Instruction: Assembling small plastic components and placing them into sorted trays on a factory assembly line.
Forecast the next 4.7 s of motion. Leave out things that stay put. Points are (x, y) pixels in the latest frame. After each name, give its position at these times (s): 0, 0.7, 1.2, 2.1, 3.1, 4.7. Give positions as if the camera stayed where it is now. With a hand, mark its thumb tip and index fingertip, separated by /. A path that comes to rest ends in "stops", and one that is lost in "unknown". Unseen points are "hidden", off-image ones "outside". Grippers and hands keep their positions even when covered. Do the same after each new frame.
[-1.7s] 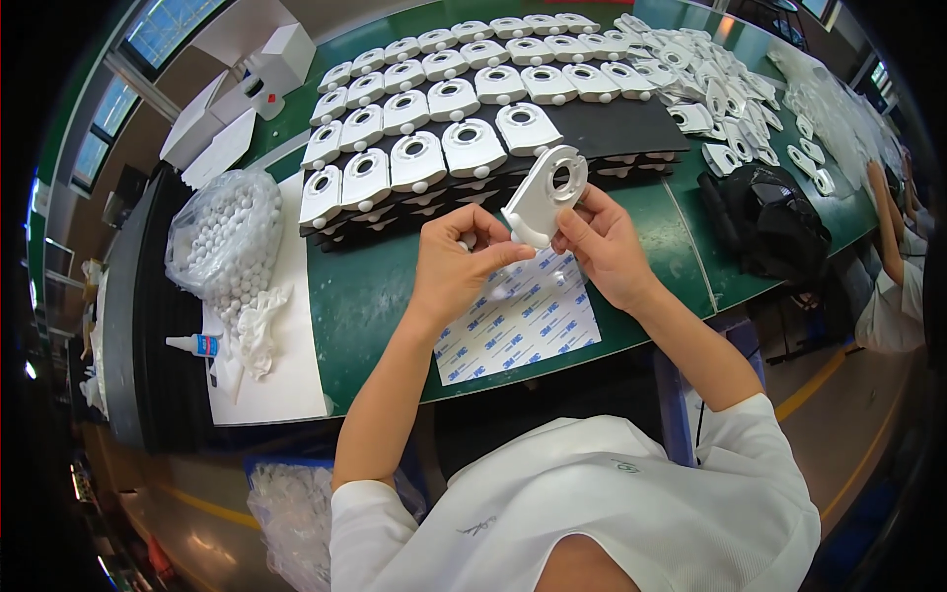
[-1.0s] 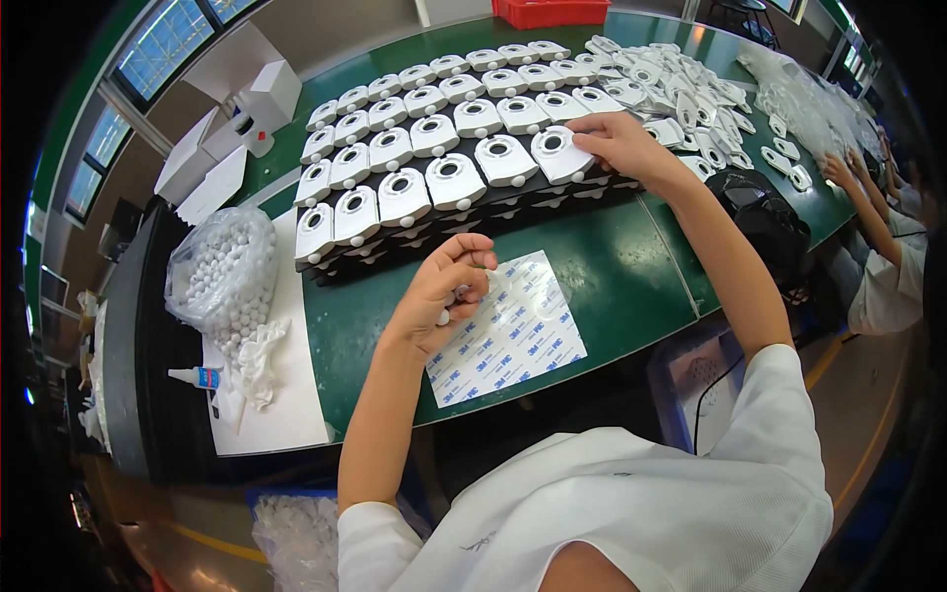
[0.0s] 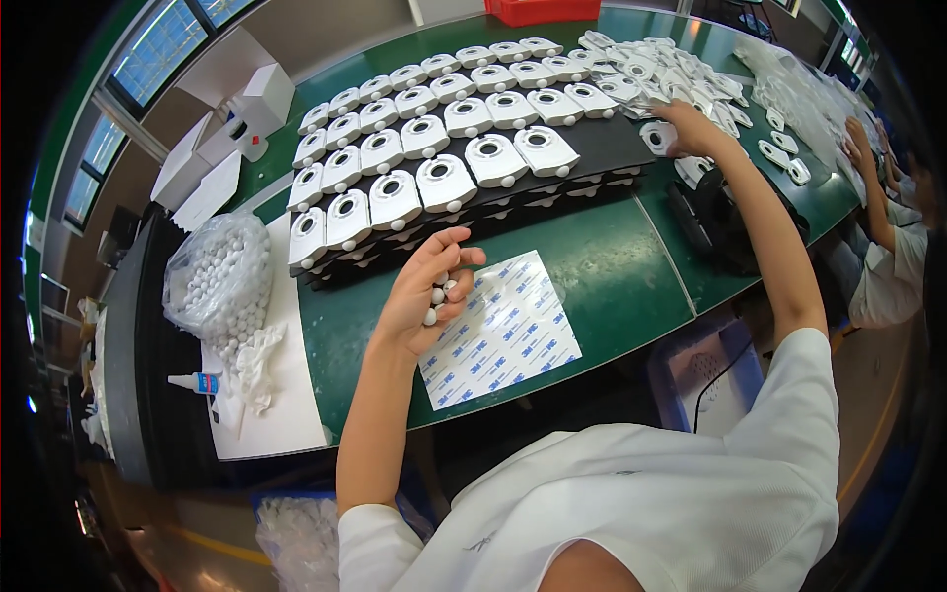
white plastic housing with round hole: (660, 138) (517, 257) (479, 286) (531, 220) (521, 239) (586, 141)
white plastic housing with round hole: (692, 170) (692, 170) (692, 170) (692, 170) (692, 170) (661, 168)
handful of small white balls: (438, 297) (420, 287) (419, 293) (432, 268) (446, 279) (432, 301)
left hand: (454, 250)/(465, 239) (430, 227)/(441, 219) (430, 230)/(433, 216) (476, 250)/(469, 240) (505, 293)/(482, 278) (457, 244)/(473, 230)
right hand: (672, 147)/(655, 115) (547, 258)/(534, 240) (503, 284)/(499, 272) (538, 228)/(521, 219) (542, 241)/(529, 217) (659, 176)/(662, 152)

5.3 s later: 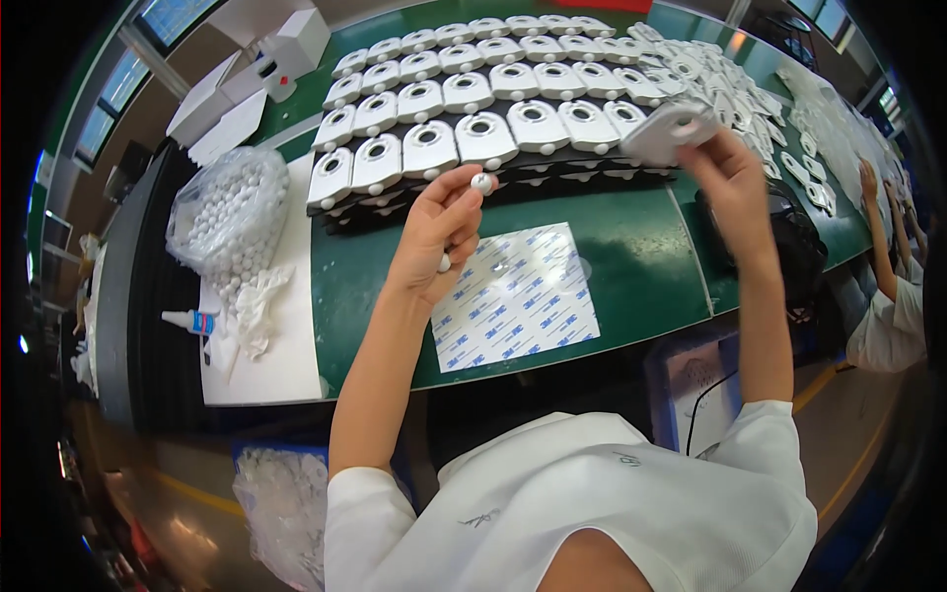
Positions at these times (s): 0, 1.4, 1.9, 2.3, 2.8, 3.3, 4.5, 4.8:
white plastic housing with round hole: (669, 133) (570, 194) (571, 191) (547, 197) (652, 92) (667, 123) stops
black foam sheet: (121, 293) (121, 293) (121, 293) (121, 293) (121, 293) (121, 293) (113, 320) (85, 308)
handful of small white balls: (444, 260) hidden (467, 227) (465, 228) (462, 230) hidden hidden hidden
left hand: (475, 192)/(479, 175) (501, 207)/(495, 180) (520, 231)/(516, 203) (534, 251)/(525, 219) (509, 222)/(504, 188) (322, 192)/(338, 174) (124, 408)/(131, 423) (66, 407)/(71, 409)
right hand: (683, 152)/(676, 135) (565, 207)/(553, 193) (573, 199)/(558, 187) (565, 212)/(550, 194) (671, 116)/(667, 91) (676, 116)/(670, 112) (690, 113)/(694, 86) (694, 116)/(696, 92)

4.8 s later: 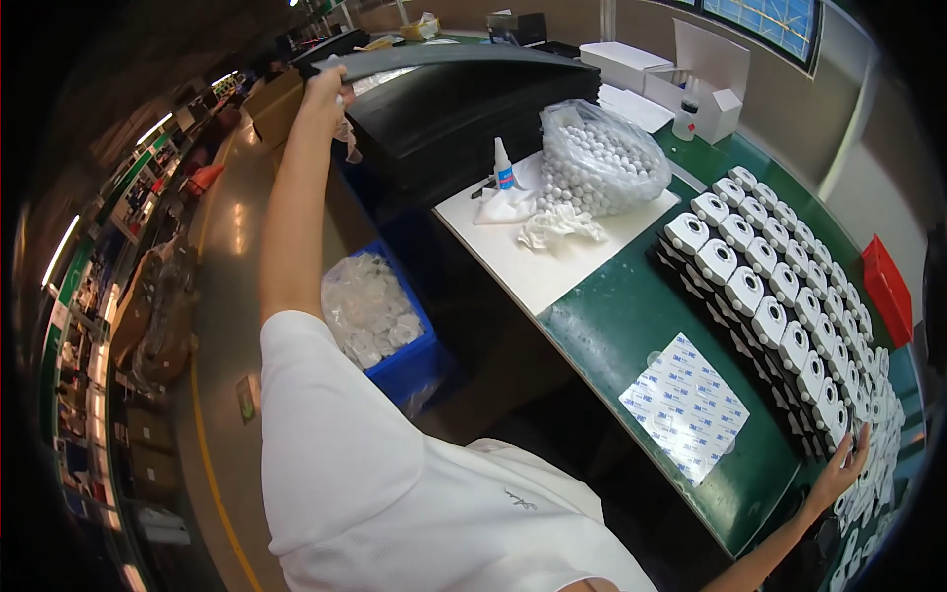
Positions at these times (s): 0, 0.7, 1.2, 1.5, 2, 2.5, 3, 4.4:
black foam sheet: (451, 58) (705, 76) (795, 287) (792, 294) (785, 301) (787, 306) (782, 306) (781, 301)
handful of small white balls: hidden (494, 110) (639, 218) hidden hidden hidden hidden (565, 268)
left hand: (344, 64)/(344, 70) (499, 52)/(503, 64) (677, 176)/(676, 190) (676, 186)/(668, 195) (652, 199)/(639, 215) (645, 204)/(637, 214) (642, 202)/(640, 211) (599, 238)/(616, 248)
right hand: (852, 436)/(867, 423) (858, 448)/(869, 438) (867, 453)/(873, 431) (866, 452)/(864, 419) (855, 447)/(864, 430) (866, 441)/(861, 426) (862, 441)/(854, 422) (855, 501)/(867, 490)

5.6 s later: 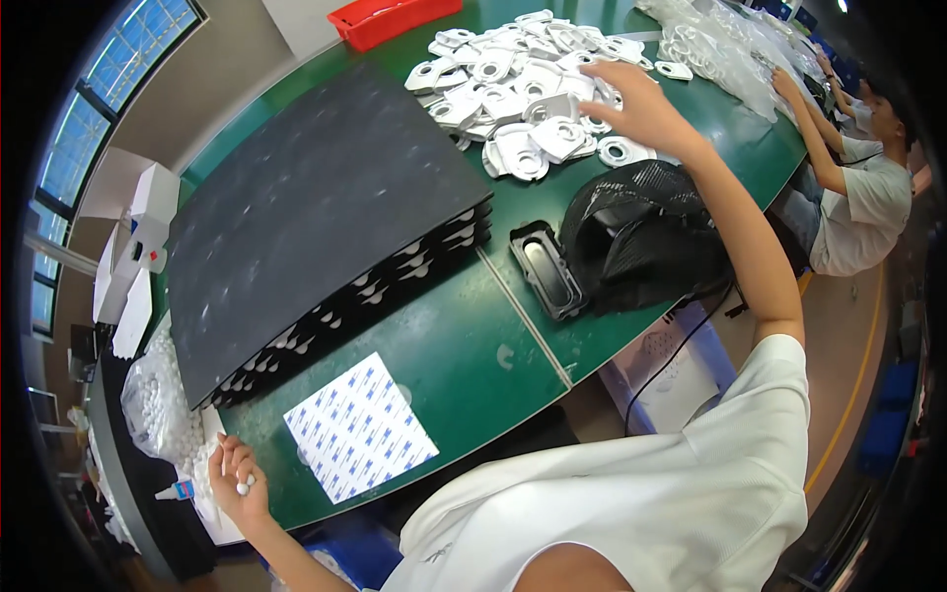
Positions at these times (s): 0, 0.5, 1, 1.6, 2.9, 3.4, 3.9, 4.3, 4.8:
white plastic housing with round hole: hidden hidden hidden (443, 82) (340, 401) (344, 342) (343, 340) (320, 361) (185, 290)
handful of small white balls: (244, 484) (249, 486) (241, 452) (299, 403) (275, 411) (283, 396) stops
left hand: (216, 448)/(219, 434) (219, 451)/(221, 437) (229, 429)/(220, 411) (278, 368)/(307, 375) (259, 377)/(257, 350) (303, 391)/(296, 361) (324, 395)/(315, 367) (332, 406)/(316, 389) (260, 373)/(293, 351)
right hand: (586, 118)/(586, 79) (564, 271)/(541, 236) (486, 111)/(486, 95) (469, 75)/(474, 62) (356, 393)/(347, 384) (353, 349)/(339, 336) (351, 349)/(340, 334) (333, 372)/(322, 343) (181, 282)/(187, 268)

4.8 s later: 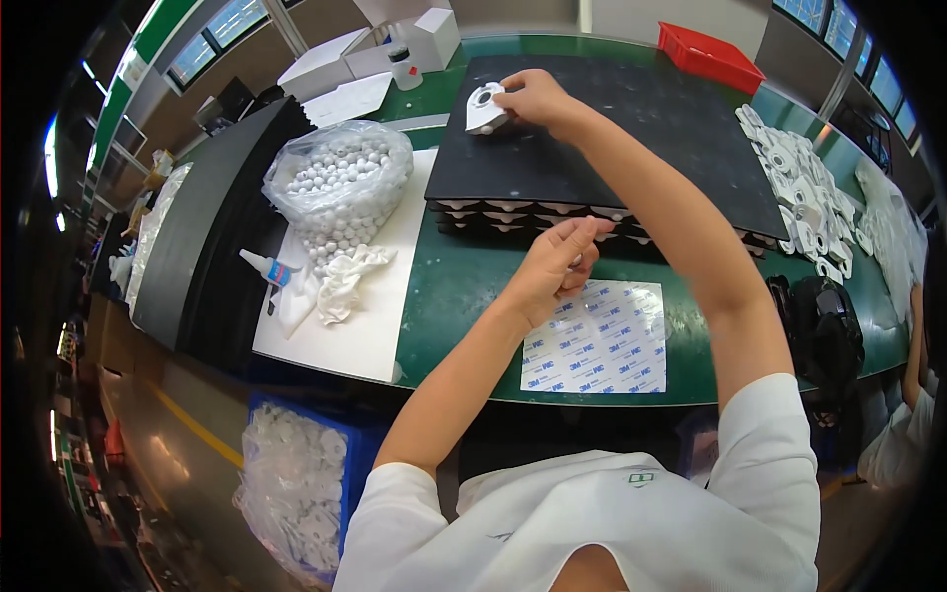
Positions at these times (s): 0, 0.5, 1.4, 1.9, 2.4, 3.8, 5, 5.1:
white plastic housing with round hole: hidden hidden hidden hidden hidden (808, 229) (615, 288) (611, 293)
black foam sheet: (607, 136) (607, 136) (629, 156) (622, 152) (623, 145) (612, 150) stops
handful of small white balls: (576, 260) (559, 252) (529, 238) (524, 238) (517, 233) (592, 229) (588, 220) (588, 221)
left hand: (593, 218)/(608, 229) (596, 224)/(610, 232) (529, 192)/(547, 212) (526, 194)/(542, 215) (514, 189)/(535, 210) (587, 235)/(591, 217) (580, 219)/(594, 212) (580, 222)/(592, 211)
right hand: (493, 99)/(498, 96) (485, 103)/(486, 92) (775, 170)/(779, 159) (768, 187)/(750, 198) (774, 190)/(756, 201) (810, 230)/(815, 240) (635, 292)/(630, 285) (631, 297)/(627, 287)

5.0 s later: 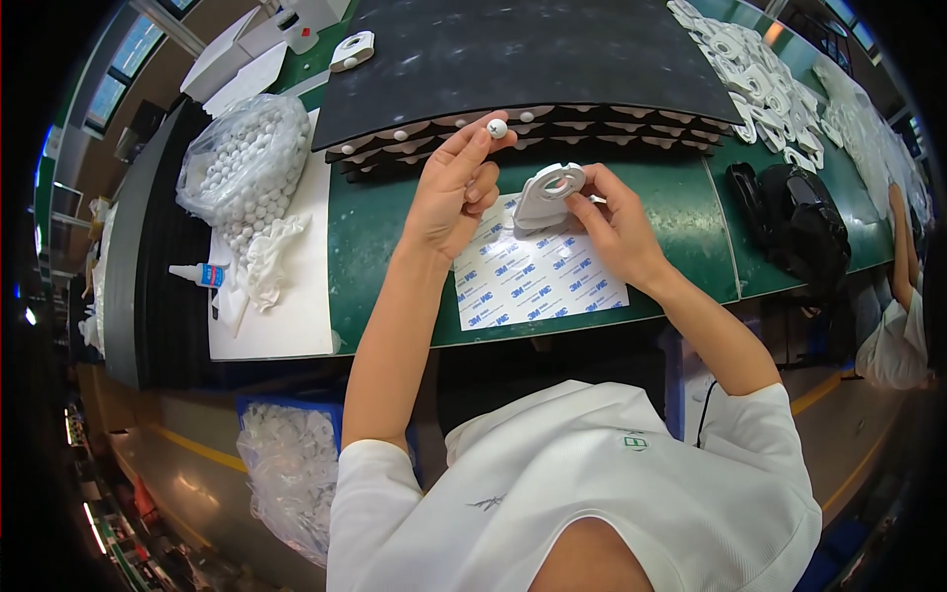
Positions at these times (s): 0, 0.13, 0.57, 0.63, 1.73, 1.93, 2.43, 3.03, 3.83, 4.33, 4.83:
white plastic housing with round hole: (547, 198) (544, 204) (583, 164) (594, 155) (594, 152) (599, 151) (602, 153) (586, 152) (423, 143) (329, 227) (314, 275)
handful of small white balls: (497, 129) (497, 130) (518, 146) (528, 153) (548, 179) (552, 178) (560, 182) (560, 180) hidden hidden hidden
white wiping cloth: (231, 306) (231, 306) (231, 306) (231, 306) (231, 306) (231, 306) (231, 306) (231, 306) (233, 293) (163, 313) (285, 343)
left hand: (485, 129)/(503, 119) (486, 132)/(501, 118) (519, 159)/(511, 138) (530, 168)/(519, 144) (548, 197)/(542, 174) (548, 201)/(545, 173) (555, 197)/(553, 176) (561, 197)/(545, 184) (223, 303)/(218, 306) (201, 301)/(196, 299) (264, 298)/(257, 291)
right hand: (572, 199)/(565, 191) (568, 205)/(562, 195) (590, 175)/(578, 162) (600, 165)/(584, 153) (606, 162)/(586, 152) (611, 161)/(590, 151) (616, 163)/(599, 148) (604, 166)/(583, 153) (449, 137)/(438, 134) (346, 205)/(346, 208) (318, 250)/(306, 221)

